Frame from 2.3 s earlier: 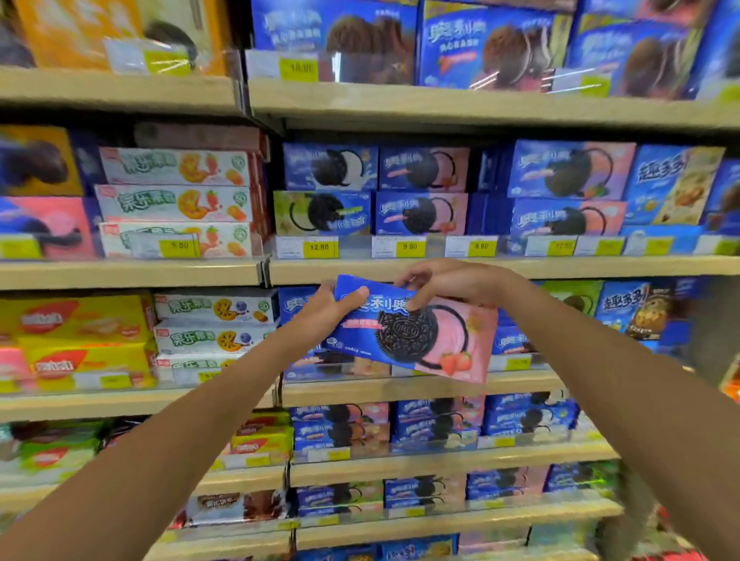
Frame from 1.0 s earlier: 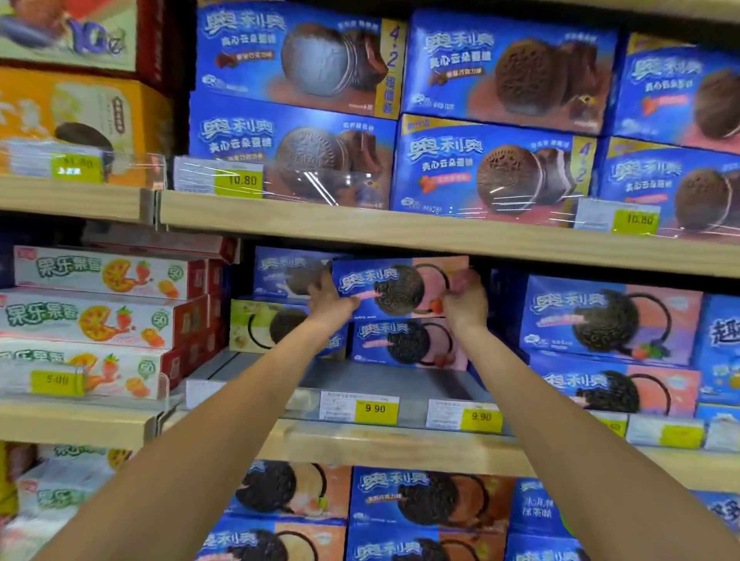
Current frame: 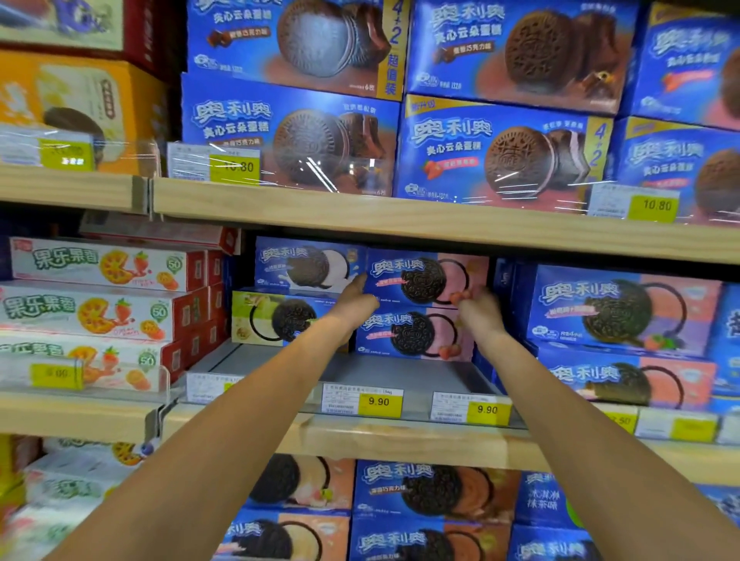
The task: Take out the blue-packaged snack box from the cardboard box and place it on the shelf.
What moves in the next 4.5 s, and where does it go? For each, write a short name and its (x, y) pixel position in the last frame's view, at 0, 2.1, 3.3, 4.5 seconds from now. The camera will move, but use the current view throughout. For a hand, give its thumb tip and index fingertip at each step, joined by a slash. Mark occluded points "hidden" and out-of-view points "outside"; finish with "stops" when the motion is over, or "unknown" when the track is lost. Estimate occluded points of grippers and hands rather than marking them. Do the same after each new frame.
left hand: (373, 304)/(375, 275) outside outside outside
right hand: (457, 299)/(460, 297) outside outside outside

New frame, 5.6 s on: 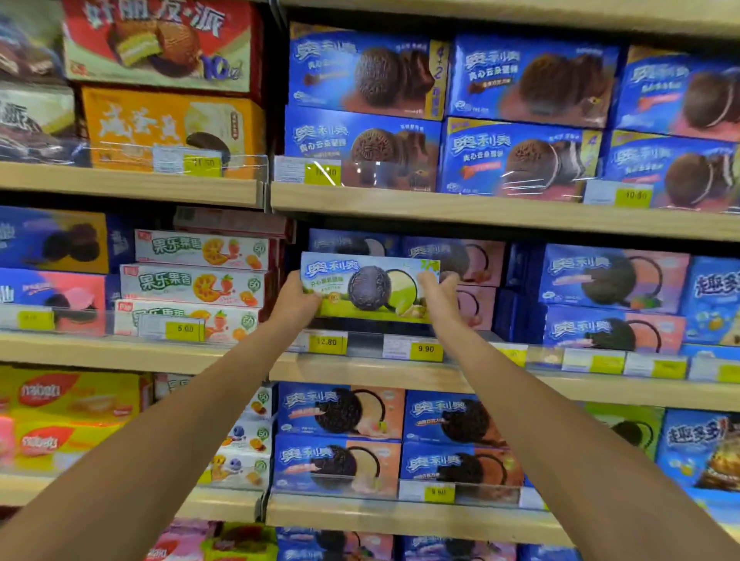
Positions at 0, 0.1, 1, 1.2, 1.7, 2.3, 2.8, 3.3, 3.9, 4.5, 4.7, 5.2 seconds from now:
green and white Oreo box: (370, 288) (369, 281) (348, 257) (349, 260) (350, 255) stops
left hand: (319, 296)/(312, 281) (320, 287)/(308, 271) (313, 275)/(294, 249) (313, 276)/(298, 250) (313, 279)/(306, 254) (324, 278)/(324, 270) (319, 298)/(325, 287) (293, 424)/(305, 424) outside outside outside outside
right hand: (423, 280)/(435, 281) (417, 270)/(434, 266) (389, 270)/(399, 251) (387, 275)/(393, 257) (389, 275)/(390, 265) (383, 275)/(379, 267) (376, 299)/(363, 294) (340, 439)/(328, 437) outside outside outside outside

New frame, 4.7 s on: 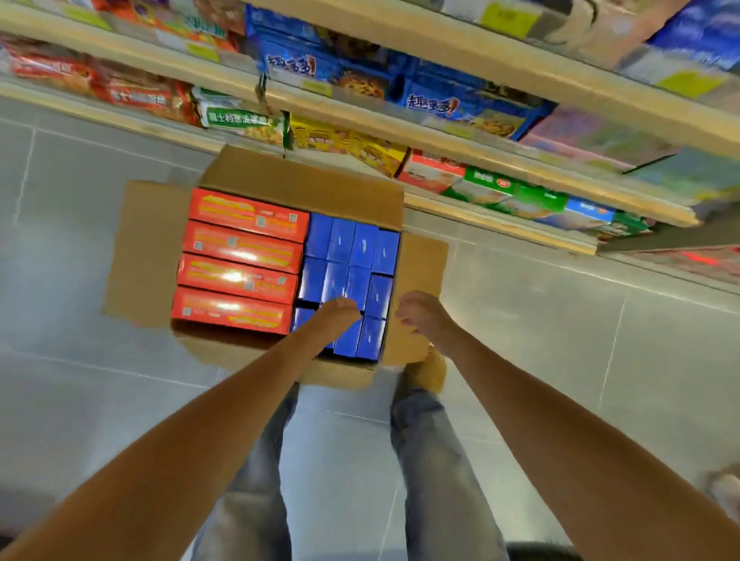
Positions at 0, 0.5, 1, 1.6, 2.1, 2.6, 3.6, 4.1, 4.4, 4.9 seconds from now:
blue and pink strawberry Oreo box: (370, 338) (370, 338) (370, 338) (371, 342) (383, 350) (384, 343) hidden hidden hidden hidden
left hand: (353, 314)/(358, 308) (366, 342)/(362, 339) (357, 351)/(356, 357) (359, 359)/(356, 352) (368, 383)/(370, 372) (349, 304)/(358, 297) unknown
right hand: (403, 312)/(398, 308) (390, 329)/(388, 323) (387, 330)/(378, 316) (383, 327)/(374, 316) (368, 333)/(382, 313) (406, 304)/(404, 276) unknown

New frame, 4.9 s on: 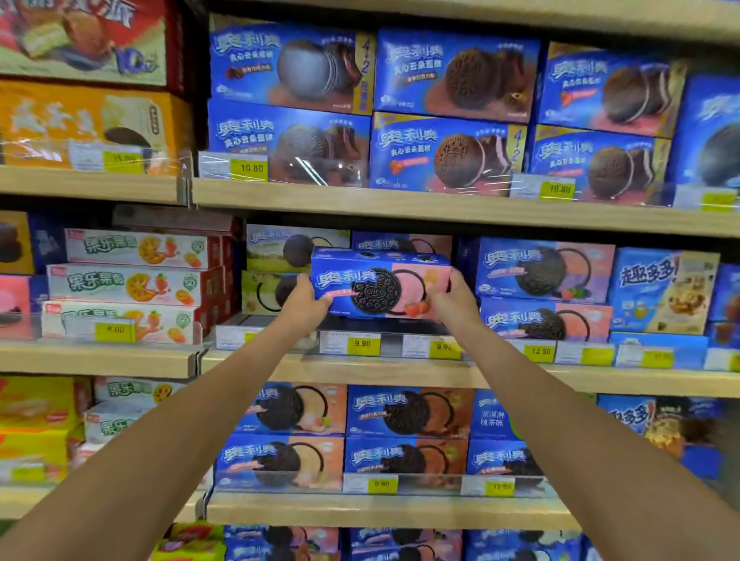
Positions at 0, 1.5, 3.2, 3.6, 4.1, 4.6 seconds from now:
blue and pink strawberry Oreo box: (380, 287) (394, 306) hidden hidden hidden hidden
left hand: (329, 295)/(317, 283) (360, 296)/(352, 285) outside outside outside outside
right hand: (427, 276)/(429, 272) (427, 298)/(423, 297) outside outside outside outside

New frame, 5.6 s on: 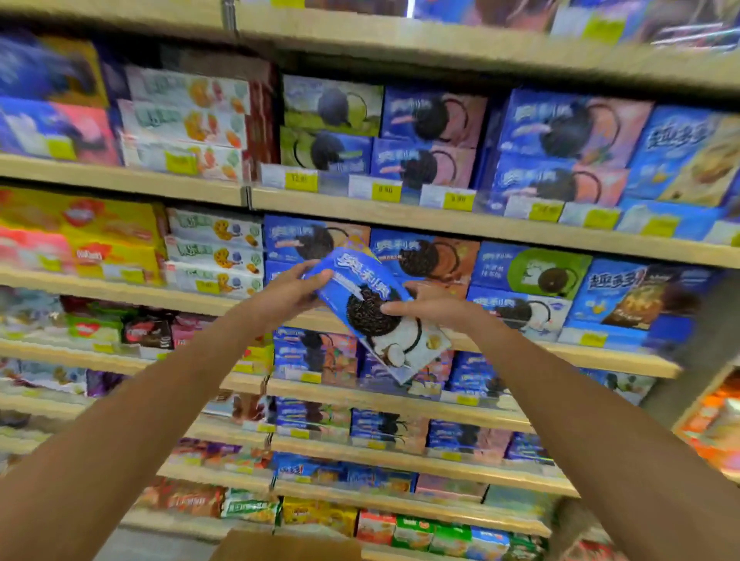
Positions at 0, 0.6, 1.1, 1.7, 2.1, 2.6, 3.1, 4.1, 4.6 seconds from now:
blue and pink strawberry Oreo box: (422, 169) (422, 169) (422, 169) (422, 169) (418, 152) (418, 156) (419, 158) (411, 164) hidden
blue and white coconut Oreo box: (377, 312) (366, 173) (341, 136) (318, 157) (321, 157) (316, 156) (326, 156) (314, 155) hidden
left hand: (328, 277)/(332, 270) (327, 132)/(321, 133) (302, 119)/(282, 105) (339, 149)/(328, 130) (340, 148)/(332, 131) (331, 155)/(328, 128) (335, 157)/(333, 131) (329, 229)/(333, 218) (302, 437)/(308, 438)
right hand: (370, 307)/(385, 303) (378, 149)/(396, 143) (374, 144)/(388, 136) (387, 169)/(400, 142) (394, 176)/(409, 140) (398, 179)/(413, 141) (395, 173)/(408, 142) (366, 239)/(358, 230) (346, 424)/(337, 427)

